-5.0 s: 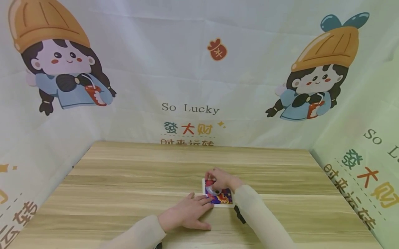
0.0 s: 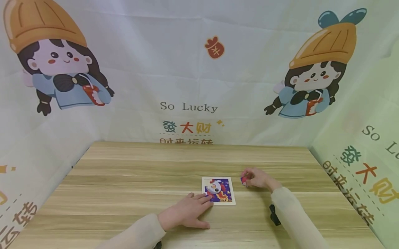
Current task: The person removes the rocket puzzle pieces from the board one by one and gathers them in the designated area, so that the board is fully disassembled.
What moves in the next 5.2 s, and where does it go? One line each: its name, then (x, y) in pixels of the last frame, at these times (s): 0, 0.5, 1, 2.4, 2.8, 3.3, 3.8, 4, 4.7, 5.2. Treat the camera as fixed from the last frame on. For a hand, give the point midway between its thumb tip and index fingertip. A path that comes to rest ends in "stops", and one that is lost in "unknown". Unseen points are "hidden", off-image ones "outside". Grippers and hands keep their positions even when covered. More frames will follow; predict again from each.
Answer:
red, white and purple edge puzzle piece: (216, 183) (216, 183) (216, 183) (216, 181) (216, 181) (217, 181) (217, 180) (217, 180) (220, 178) (230, 177)
right hand: (235, 177) (230, 175) (217, 177) (210, 180) (210, 179) (210, 178) (210, 177) (210, 177) (214, 174) (223, 174)

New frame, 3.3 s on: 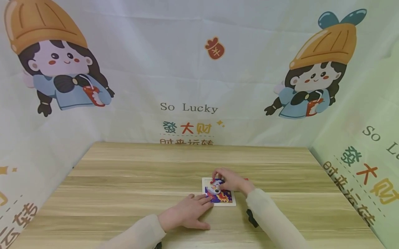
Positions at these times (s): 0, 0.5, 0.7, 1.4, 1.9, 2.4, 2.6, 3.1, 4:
red, white and purple edge puzzle piece: (217, 181) (217, 181) (217, 181) (221, 179) (230, 178) (246, 179) (250, 178) (260, 181) (263, 183)
right hand: (210, 179) (210, 177) (210, 177) (214, 174) (224, 174) (237, 174) (243, 173) (251, 175) (246, 174)

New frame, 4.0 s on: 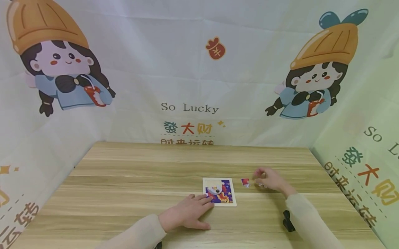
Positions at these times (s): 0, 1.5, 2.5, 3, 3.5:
dark purple corner puzzle piece: (226, 183) (226, 183) (228, 182) (231, 180) (244, 181)
right hand: (246, 175) (217, 181) (220, 177) (224, 176) (236, 176)

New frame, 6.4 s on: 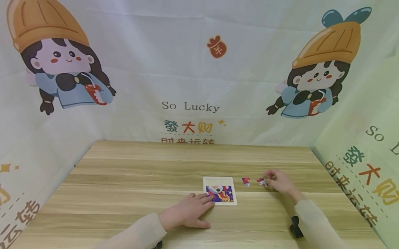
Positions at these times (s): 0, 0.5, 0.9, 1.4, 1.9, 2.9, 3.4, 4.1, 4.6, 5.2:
white and lavender edge puzzle piece: (211, 190) (211, 190) (211, 190) (211, 190) (211, 190) (212, 188) (212, 188) (225, 188) (240, 192) (251, 196)
right hand: (255, 175) (237, 177) (226, 177) (214, 179) (211, 181) (210, 181) (211, 182) (222, 182) (236, 185) (247, 189)

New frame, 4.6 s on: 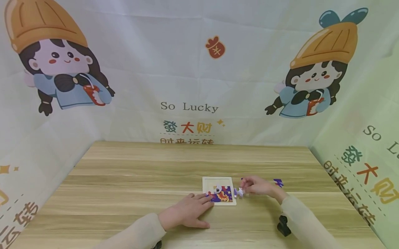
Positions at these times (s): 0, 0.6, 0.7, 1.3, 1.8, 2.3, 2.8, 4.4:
white and lavender edge puzzle piece: (239, 192) (250, 196) (250, 196) (252, 197) stops
right hand: (235, 185) (246, 189) (247, 189) (247, 188) (234, 186) (219, 183) (212, 183) (215, 181)

